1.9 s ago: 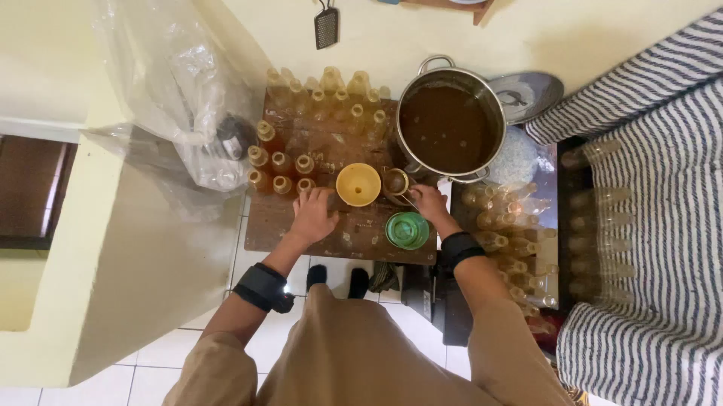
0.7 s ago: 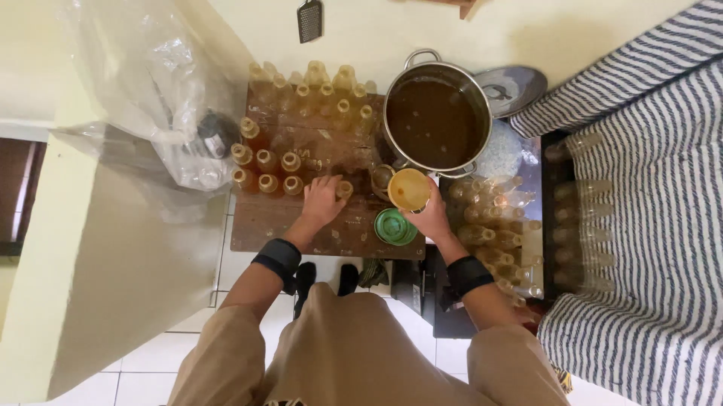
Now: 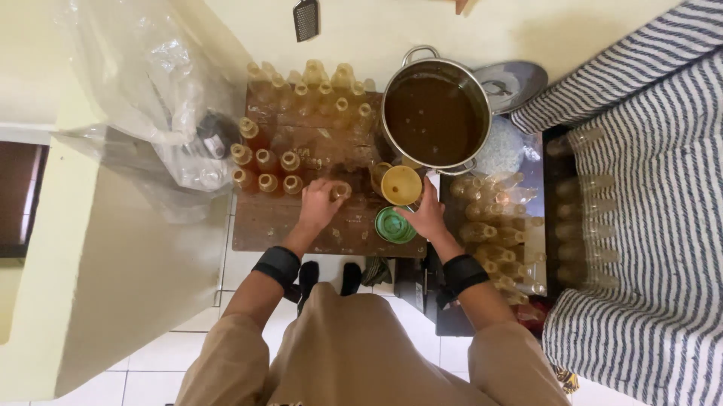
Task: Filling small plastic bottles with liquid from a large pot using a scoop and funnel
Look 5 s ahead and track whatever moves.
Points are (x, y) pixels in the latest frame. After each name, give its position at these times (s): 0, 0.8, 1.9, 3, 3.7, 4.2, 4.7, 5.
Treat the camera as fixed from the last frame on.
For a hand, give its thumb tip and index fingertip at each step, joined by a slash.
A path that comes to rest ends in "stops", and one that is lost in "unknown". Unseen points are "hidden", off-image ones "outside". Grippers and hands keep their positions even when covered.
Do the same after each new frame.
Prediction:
yellow plastic funnel: (401, 185) (401, 180) (401, 180) (401, 180) (401, 180) (402, 183) (407, 183) (382, 184)
small clear plastic bottle: (340, 192) (326, 188) (279, 130) (276, 139) stops
small clear plastic bottle: (341, 112) (341, 112) (341, 112) (345, 107) (329, 169) (346, 203) (346, 203) (352, 202)
left hand: (345, 197)/(340, 183) (325, 197)/(318, 176) (242, 151)/(241, 142) (250, 152)/(239, 143) (325, 184)/(323, 155) (349, 214)/(346, 191) (349, 214)/(344, 192) (354, 215)/(352, 191)
right hand: (396, 210)/(427, 175) (323, 189)/(330, 180) (274, 129)/(280, 124) (347, 111)/(343, 91) (324, 172)/(332, 157) (392, 199)/(419, 169) (393, 204)/(427, 171) (375, 210)/(400, 167)

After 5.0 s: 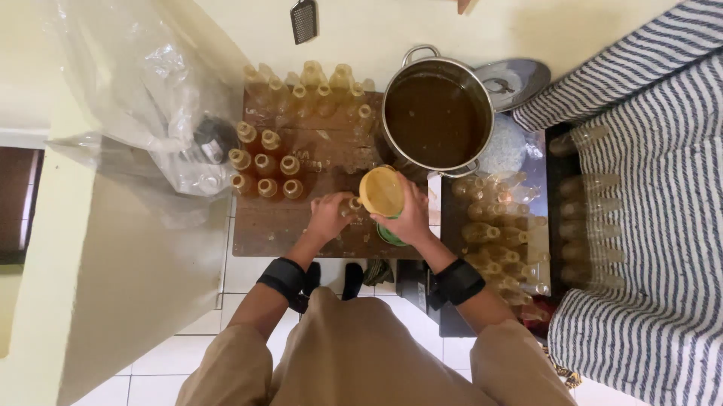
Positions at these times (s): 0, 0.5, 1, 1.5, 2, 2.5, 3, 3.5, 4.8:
yellow plastic funnel: (382, 191) (359, 192) stops
small gold wire-handled strainer: (385, 175) (385, 175) (384, 180) (389, 179) (387, 177) (386, 169) (387, 157) (347, 154) (348, 182)
left hand: (353, 219)/(351, 195) (357, 208)/(354, 193) (349, 210)/(349, 193) (342, 214)/(339, 189) (350, 206)/(349, 188) (351, 209)/(346, 187) (324, 233)/(319, 225) (362, 191)/(362, 188) (328, 212)/(325, 193)
right hand: (374, 215)/(399, 171) (391, 204)/(410, 176) (417, 210)/(418, 206) (424, 212)/(420, 212) (421, 211)/(417, 210) (421, 208)/(417, 206) (422, 204)/(417, 201) (381, 209)/(377, 204) (430, 198)/(426, 197)

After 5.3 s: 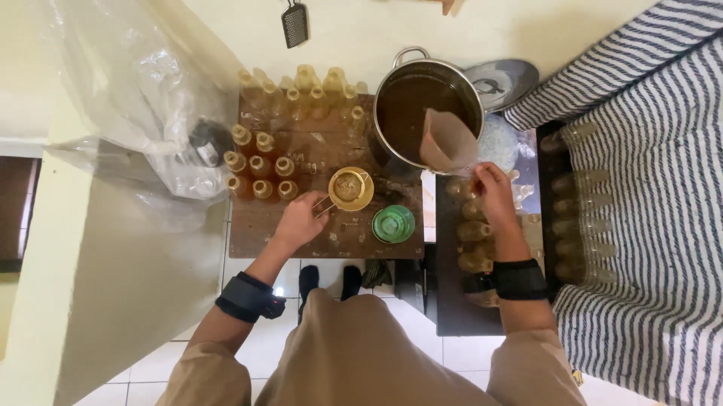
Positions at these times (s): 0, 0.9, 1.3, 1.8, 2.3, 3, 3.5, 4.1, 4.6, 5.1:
translucent plastic measuring scoop: (447, 142) (419, 136) (412, 130) (435, 136) (453, 126) (415, 133) (429, 130) stops
right hand: (478, 167)/(473, 173) (420, 150)/(425, 150) (432, 142)/(433, 144) (440, 153)/(445, 148) (448, 147)/(454, 144) (439, 141)/(438, 146) (454, 137)/(453, 141) (459, 139)/(457, 145) (462, 148)/(456, 153) (451, 154)/(447, 159)

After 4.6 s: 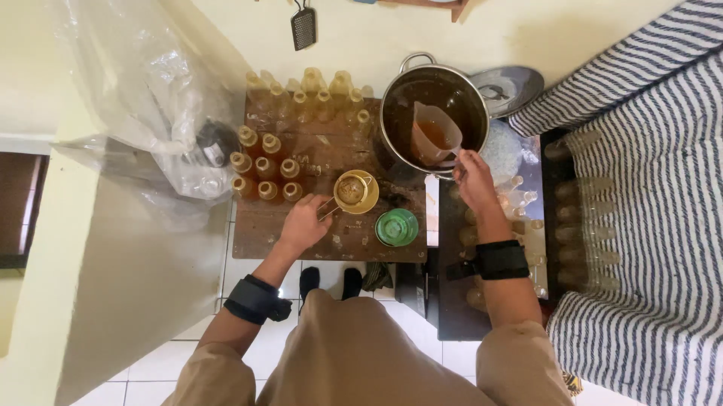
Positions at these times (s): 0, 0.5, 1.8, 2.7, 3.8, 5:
translucent plastic measuring scoop: (435, 133) (431, 135) (424, 176) (393, 187) stops
right hand: (465, 151)/(459, 156) (455, 157)/(450, 162) (460, 190)/(456, 198) (423, 188)/(423, 190) (418, 184)/(421, 183) (412, 184)/(417, 183)

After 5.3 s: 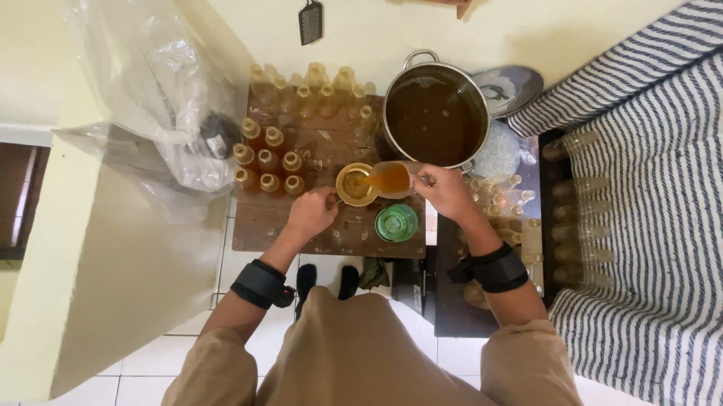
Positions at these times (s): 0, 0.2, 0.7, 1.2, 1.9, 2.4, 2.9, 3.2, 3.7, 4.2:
translucent plastic measuring scoop: (394, 179) (395, 178) (397, 178) (397, 177) (397, 173) (397, 176) (434, 131) (452, 128) (423, 136) (440, 121)
right hand: (415, 180)/(421, 180) (413, 180)/(420, 180) (407, 184)/(416, 181) (403, 186)/(413, 185) (400, 193)/(408, 190) (401, 195)/(411, 192) (452, 150)/(456, 156) (444, 148)/(451, 150) (421, 149)/(430, 153) (467, 135)/(463, 143)

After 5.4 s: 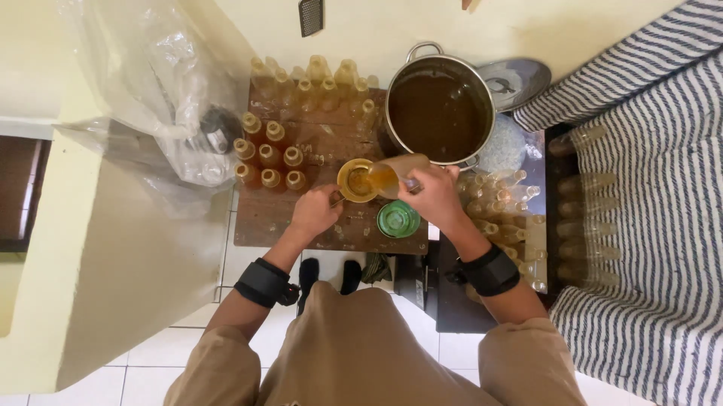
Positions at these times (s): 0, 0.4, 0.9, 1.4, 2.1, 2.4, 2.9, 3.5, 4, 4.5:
yellow plastic funnel: (358, 182) (358, 182) (358, 182) (358, 182) (358, 182) (358, 182) (358, 182) (358, 182) (358, 182) (377, 174)
small gold wire-handled strainer: (358, 180) (359, 180) (358, 180) (354, 179) (358, 180) (372, 164) (393, 152) (392, 177) (393, 178) hidden
translucent plastic measuring scoop: (398, 175) (398, 170) (412, 171) (403, 181) (402, 183) (404, 178) (404, 178) (404, 178) (404, 178) hidden
left hand: (339, 206)/(338, 188) (340, 205)/(339, 188) (335, 206)/(336, 187) (333, 206)/(330, 188) (337, 207)/(335, 188) (351, 194)/(349, 176) (365, 195)/(359, 177) (336, 207)/(333, 181) stops
right hand: (402, 187)/(411, 184) (399, 187)/(408, 183) (445, 183)/(442, 188) (428, 189)/(424, 193) (427, 196)/(432, 190) (393, 190)/(389, 190) (399, 177)/(389, 176) (410, 184)/(409, 181) (405, 189)/(407, 172) (372, 202)/(391, 158)

